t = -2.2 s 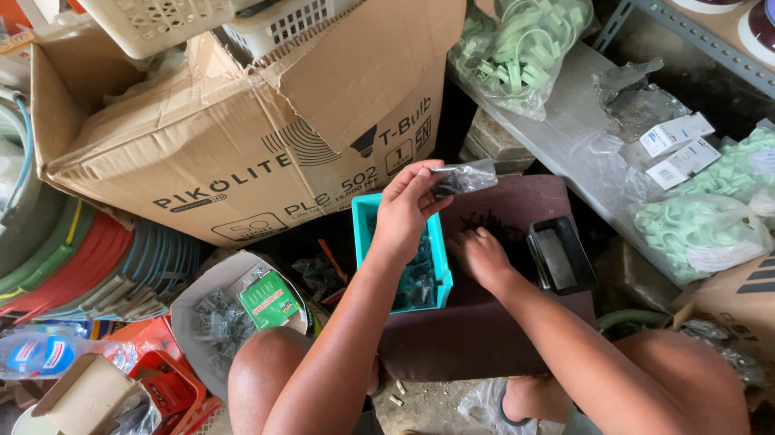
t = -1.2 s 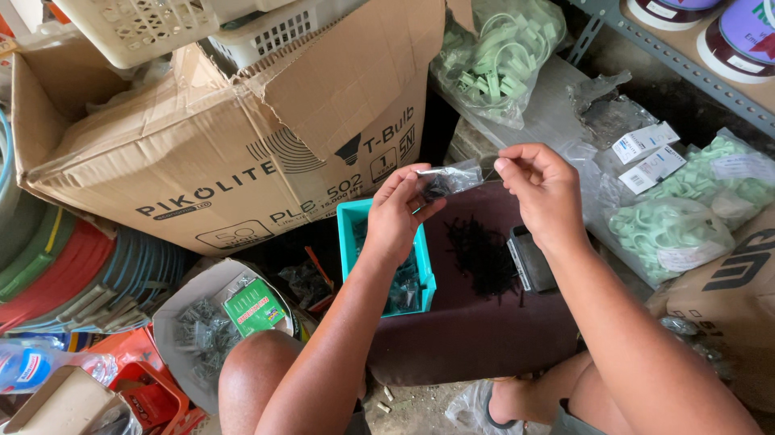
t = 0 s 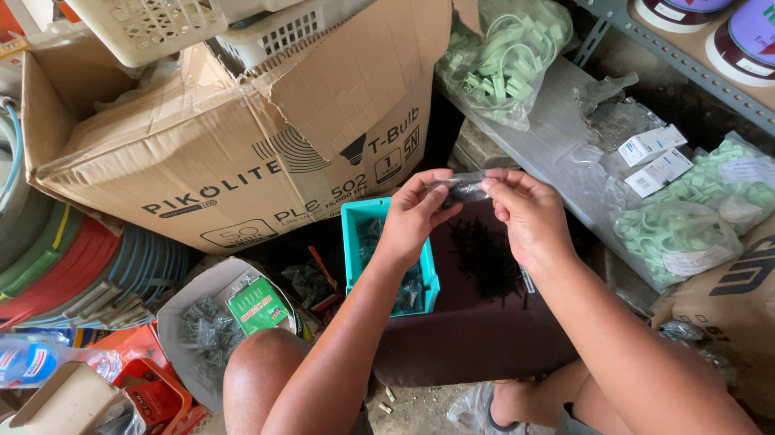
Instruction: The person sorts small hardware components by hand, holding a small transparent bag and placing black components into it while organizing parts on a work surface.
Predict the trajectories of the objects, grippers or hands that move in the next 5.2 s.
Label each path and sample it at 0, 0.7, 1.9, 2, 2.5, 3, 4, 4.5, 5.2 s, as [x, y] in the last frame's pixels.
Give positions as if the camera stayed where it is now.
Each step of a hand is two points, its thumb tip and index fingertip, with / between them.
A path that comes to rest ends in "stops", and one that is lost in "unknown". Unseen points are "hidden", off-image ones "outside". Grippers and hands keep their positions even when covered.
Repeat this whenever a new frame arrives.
left hand: [443, 187]/[448, 172] [451, 190]/[456, 176] [423, 178]/[435, 178] [422, 178]/[436, 177] [418, 178]/[431, 175] [427, 181]/[441, 177] [438, 187]/[451, 181] [427, 186]/[440, 182] [417, 179]/[432, 175]
right hand: [483, 182]/[488, 171] [469, 193]/[468, 183] [479, 257]/[471, 242] [479, 257]/[470, 244] [490, 189]/[486, 181] [493, 179]/[485, 171] [465, 206]/[457, 186] [491, 180]/[491, 172] [467, 259]/[459, 256]

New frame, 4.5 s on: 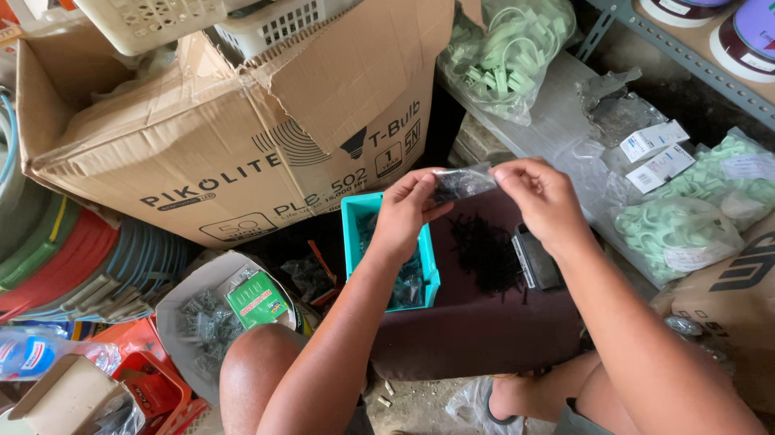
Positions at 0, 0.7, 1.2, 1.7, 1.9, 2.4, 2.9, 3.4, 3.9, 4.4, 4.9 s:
left hand: [429, 179]/[442, 175] [419, 171]/[433, 168] [418, 171]/[432, 168] [421, 173]/[436, 168] [427, 174]/[442, 171] [434, 176]/[450, 174] [432, 177]/[447, 174] [454, 187]/[459, 174] [442, 180]/[451, 175] [416, 174]/[431, 171] [418, 173]/[433, 169]
right hand: [494, 173]/[494, 165] [467, 253]/[460, 250] [469, 224]/[469, 225] [505, 174]/[508, 158] [500, 176]/[494, 164] [496, 181]/[480, 171] [499, 178]/[481, 169] [469, 209]/[461, 180] [480, 195]/[474, 180] [488, 198]/[486, 193] [471, 252]/[466, 248]

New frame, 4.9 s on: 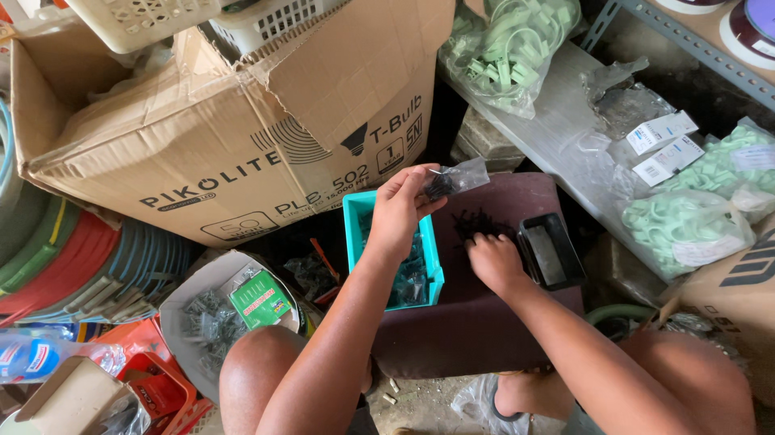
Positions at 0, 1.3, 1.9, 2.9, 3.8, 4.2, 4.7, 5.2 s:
small clear plastic bag: [455, 179] [463, 179] [465, 181] [469, 186] [477, 181] [471, 197] [474, 205] [458, 217]
left hand: [420, 170]/[435, 165] [427, 170]/[442, 164] [435, 175]/[449, 170] [450, 181]/[451, 174] [456, 189]/[454, 185] [460, 190]/[459, 187] [466, 198]/[469, 190] [441, 198]/[445, 194]
right hand: [476, 249]/[470, 245] [510, 170]/[514, 159] [504, 172]/[491, 163] [487, 185]/[489, 175] [483, 187]/[485, 188] [491, 183]/[484, 184] [489, 190]/[479, 185] [479, 212]/[453, 196]

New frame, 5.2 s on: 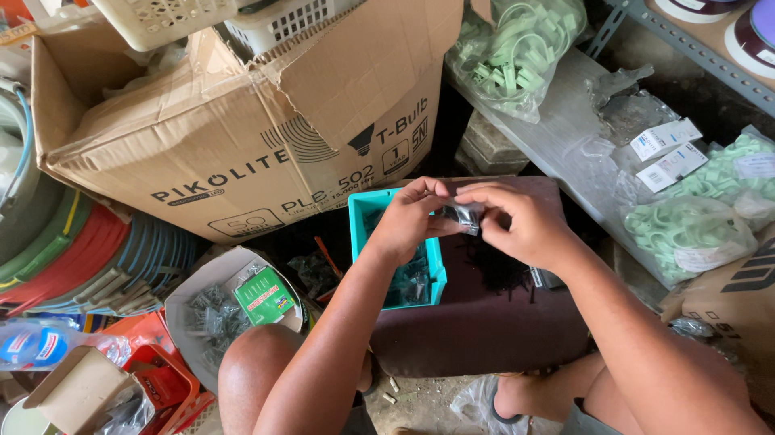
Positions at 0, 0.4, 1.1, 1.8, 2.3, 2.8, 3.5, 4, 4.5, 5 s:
small clear plastic bag: [463, 216] [433, 215] [383, 223] hidden hidden hidden hidden hidden hidden hidden
small clear plastic bag: hidden hidden hidden hidden hidden [549, 260] [493, 214] [471, 244] [475, 232] [478, 237]
left hand: [446, 197]/[450, 193] [410, 197]/[417, 196] [348, 169]/[359, 167] unknown
right hand: [484, 212]/[459, 195] [440, 215]/[437, 204] [379, 230]/[385, 225] [472, 203]/[478, 201] [551, 261]/[549, 267] [543, 241]/[552, 253] [527, 202]/[516, 203] [490, 214]/[485, 226] [480, 255]/[479, 254] [476, 222]/[474, 217]

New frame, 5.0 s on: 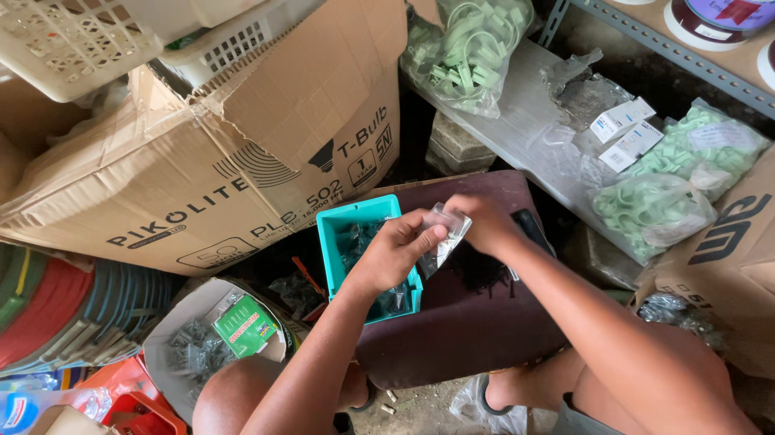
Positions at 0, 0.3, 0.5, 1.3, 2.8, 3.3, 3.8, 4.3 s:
small clear plastic bag: [442, 239] [440, 238] [442, 237] [435, 228] [432, 198] [428, 194] stops
left hand: [446, 228]/[452, 226] [443, 231]/[448, 222] [446, 229]/[449, 219] [442, 226]/[437, 206] [394, 191]/[407, 189] [390, 191]/[402, 188] stops
right hand: [446, 222]/[443, 217] [479, 181]/[472, 165] [474, 197]/[474, 186] [457, 219]/[459, 213] [475, 197]/[460, 194] [463, 260]/[467, 263] [469, 247]/[471, 250] [479, 185]/[478, 175]

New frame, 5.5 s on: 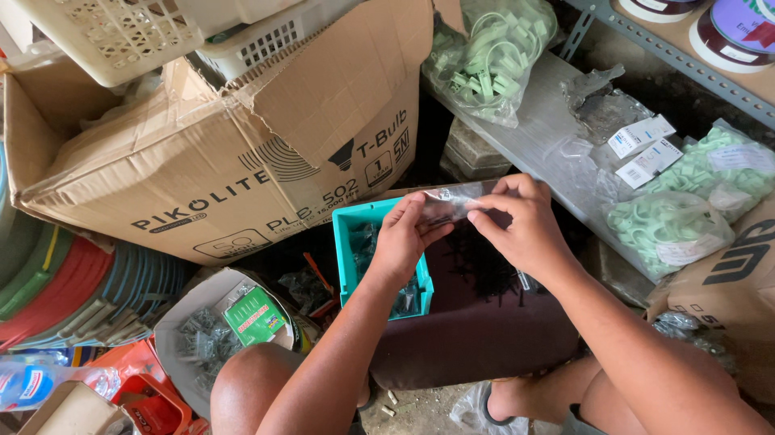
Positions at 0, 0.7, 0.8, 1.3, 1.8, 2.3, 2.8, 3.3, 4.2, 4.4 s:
small clear plastic bag: [453, 203] [438, 196] [439, 196] [442, 196] [438, 194] [443, 195] [451, 201] [449, 209] [439, 197] [442, 199]
left hand: [420, 196]/[432, 195] [406, 191]/[419, 188] [406, 190]/[419, 187] [408, 190]/[420, 185] [403, 189]/[415, 187] [407, 192]/[416, 190] [417, 195]/[427, 195] [422, 198]/[432, 199] [407, 193]/[419, 192] [410, 194]/[421, 193]
right hand: [475, 217]/[474, 204] [467, 233]/[465, 228] [468, 240]/[466, 243] [458, 272]/[454, 267] [467, 212]/[467, 207] [498, 195]/[497, 186] [488, 194]/[485, 188] [462, 225]/[454, 209] [471, 243]/[471, 245] [464, 264]/[465, 269]

